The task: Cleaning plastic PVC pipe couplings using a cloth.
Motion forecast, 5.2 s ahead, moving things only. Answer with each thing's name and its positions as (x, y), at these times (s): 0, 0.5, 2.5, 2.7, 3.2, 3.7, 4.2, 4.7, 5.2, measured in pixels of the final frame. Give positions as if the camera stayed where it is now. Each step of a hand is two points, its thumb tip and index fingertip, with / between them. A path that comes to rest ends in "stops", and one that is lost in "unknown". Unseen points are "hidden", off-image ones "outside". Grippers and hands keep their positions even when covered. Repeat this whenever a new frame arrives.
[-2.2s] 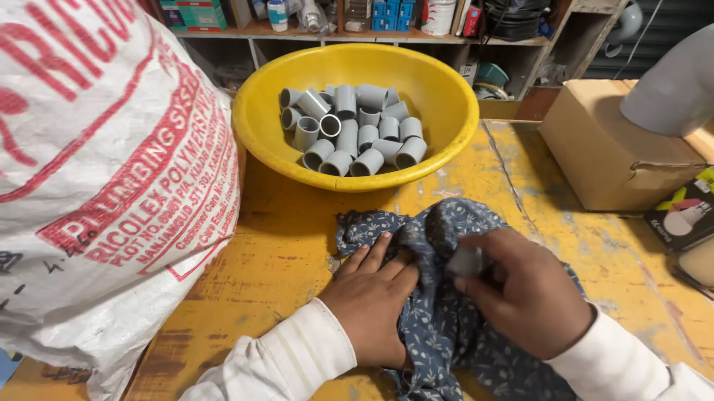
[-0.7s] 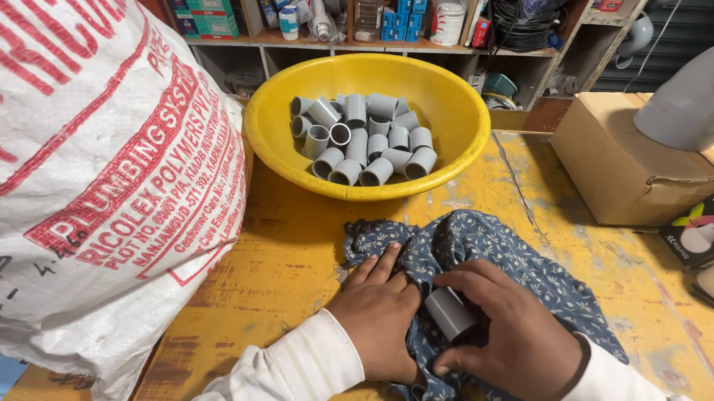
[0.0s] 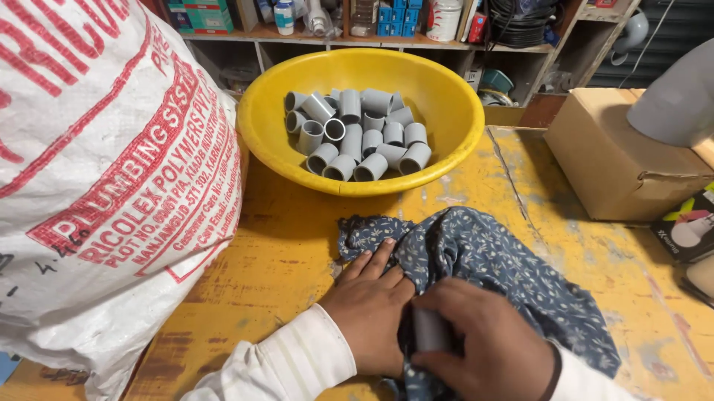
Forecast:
blue floral cloth: (491, 273) (456, 309) (502, 298) (492, 289) (470, 280) (474, 268) (420, 260) (399, 265) (449, 261)
grey PVC coupling: (431, 331) (484, 274) hidden hidden hidden hidden hidden hidden hidden
grey PVC coupling: (310, 136) (310, 136) (310, 136) (310, 136) (310, 136) (310, 136) (310, 136) (296, 151) hidden
left hand: (411, 362)/(403, 291) (407, 366)/(415, 286) (399, 354)/(411, 276) (396, 352)/(405, 281) (408, 329)/(409, 282) (403, 303)/(405, 290) (424, 305)/(413, 287) (425, 302)/(418, 290) (426, 303)/(422, 288)
right hand: (423, 366)/(415, 307) (522, 287)/(480, 236) outside (697, 378)/(701, 349) unknown

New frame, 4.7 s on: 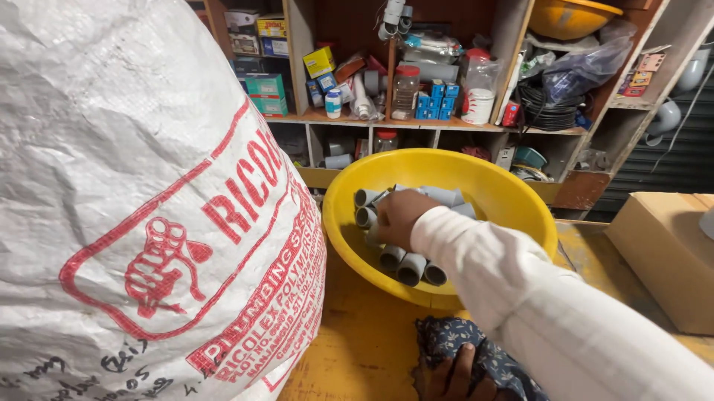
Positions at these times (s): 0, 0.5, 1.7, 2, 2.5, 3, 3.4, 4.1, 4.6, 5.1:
blue floral cloth: (474, 351) (531, 353) (540, 400) (532, 393) (577, 393) (614, 383) (545, 366) (563, 366) outside (534, 369)
grey PVC coupling: (374, 233) hidden (576, 354) (565, 361) (516, 353) (521, 352) hidden hidden (515, 356) hidden
left hand: (506, 395)/(497, 380) (512, 399)/(502, 379) (452, 316)/(491, 314) (494, 362)/(499, 343) (489, 349)/(497, 334) (496, 346)/(514, 339) (524, 379)/(512, 344) (549, 388)/(522, 339) (496, 348)/(505, 338) (507, 357)/(526, 346)
right hand: (384, 229)/(392, 229) (476, 216)/(482, 214) (618, 357)/(617, 363) (610, 376)/(604, 377) (643, 380)/(670, 386) outside/(679, 337) outside/(546, 376) (580, 391)/(565, 350) (591, 394)/(580, 358) (574, 380)/(550, 339)

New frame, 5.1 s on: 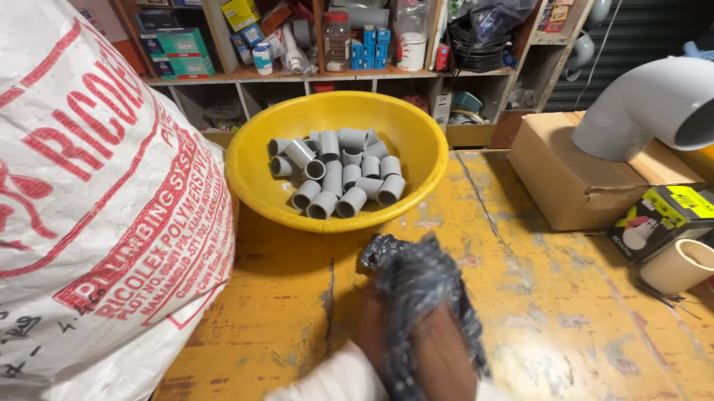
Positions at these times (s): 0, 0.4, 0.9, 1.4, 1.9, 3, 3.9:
blue floral cloth: (415, 290) (403, 310) (399, 316) (423, 329) (428, 333) (439, 327) (434, 324)
left hand: (401, 285)/(423, 273) (417, 297)/(438, 286) (387, 292)/(404, 277) (397, 292)/(412, 291) (395, 295)/(414, 283) (422, 302)/(433, 303) (411, 299)/(416, 303)
right hand: (429, 289)/(422, 260) (425, 270)/(417, 243) (418, 300)/(408, 255) (450, 314)/(444, 300) (431, 304)/(422, 280) (445, 308)/(437, 282) (452, 311)/(441, 284)

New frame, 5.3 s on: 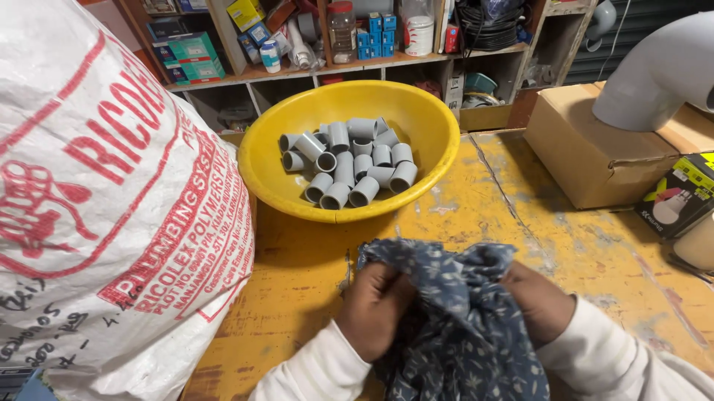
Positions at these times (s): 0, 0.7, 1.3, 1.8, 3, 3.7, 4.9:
blue floral cloth: (452, 317) (440, 316) (453, 327) (449, 327) (442, 330) (447, 319) (428, 303)
grey PVC coupling: hidden (442, 280) (439, 305) (434, 292) (446, 300) (430, 286) hidden
left hand: (413, 279)/(420, 290) (411, 294)/(407, 272) (430, 324)/(430, 281) (388, 264)/(424, 260) (427, 315)/(426, 278) (411, 280)/(426, 263) (427, 291)/(430, 276)
right hand: (472, 283)/(451, 265) (474, 309)/(451, 266) (476, 267)/(449, 265) (477, 271)/(460, 268) (461, 311)/(430, 270) (472, 288)/(446, 273) (449, 283)/(431, 273)

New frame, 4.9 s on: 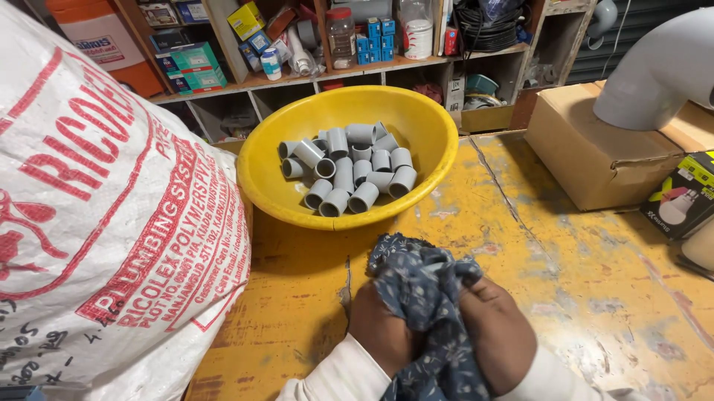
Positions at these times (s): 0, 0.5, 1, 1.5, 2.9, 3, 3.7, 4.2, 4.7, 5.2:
blue floral cloth: (430, 312) (455, 315) (426, 312) (436, 316) (443, 301) (434, 297) (417, 301) (438, 311) (450, 311) (446, 306)
grey PVC coupling: hidden (405, 291) (441, 280) (473, 270) hidden hidden hidden (426, 293) (461, 273) (453, 265)
left hand: (427, 300)/(431, 285) (381, 274)/(403, 261) (388, 284)/(412, 278) (395, 285)/(410, 271) (390, 293)/(404, 279) (407, 297)/(416, 276) (384, 281)/(400, 268) (381, 271)/(396, 258) (350, 248)/(385, 245) (377, 280)/(392, 250)
right hand: (451, 291)/(432, 281) (511, 242)/(481, 251) (459, 302)/(440, 280) (486, 291)/(465, 269) (463, 304)/(451, 270) (444, 323)/(430, 299) (431, 320)/(412, 293) (466, 300)/(447, 272) (501, 268)/(477, 250) (493, 260)/(459, 241)

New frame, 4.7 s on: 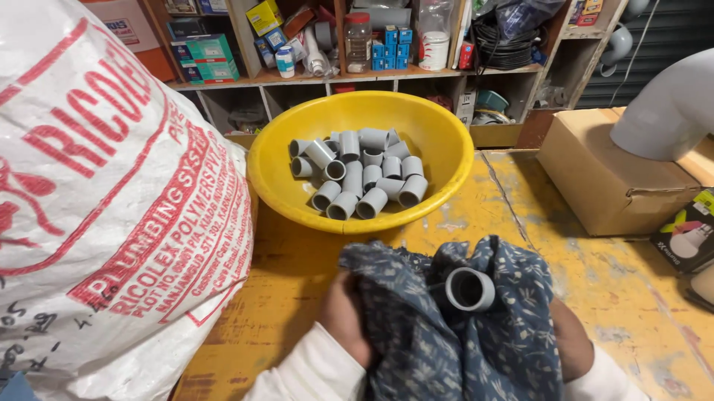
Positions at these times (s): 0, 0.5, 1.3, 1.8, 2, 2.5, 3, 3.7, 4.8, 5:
blue floral cloth: (457, 329) (456, 323) (465, 328) (429, 341) (432, 332) (455, 328) (453, 336) (434, 354) (441, 329) (439, 322)
grey PVC coupling: (470, 290) (465, 281) (420, 300) (429, 308) (433, 302) (416, 278) (432, 301) hidden (398, 297) (413, 293)
left hand: (359, 255)/(396, 254) (385, 290)/(402, 260) (406, 304)/(414, 281) (410, 306)/(430, 299) (396, 287)/(419, 297) (395, 295)/(405, 254) (404, 307)/(418, 268) (411, 301)/(409, 313) (366, 268)/(406, 270) (377, 271)/(410, 269)
right hand: (513, 288)/(487, 267) (509, 280)/(472, 257) (520, 275)/(498, 267) (476, 342)/(445, 320) (468, 330)/(436, 310) (503, 312)/(466, 283) (476, 296)/(453, 279) (454, 344)/(463, 339) (473, 305)/(453, 287) (469, 309)/(454, 289)

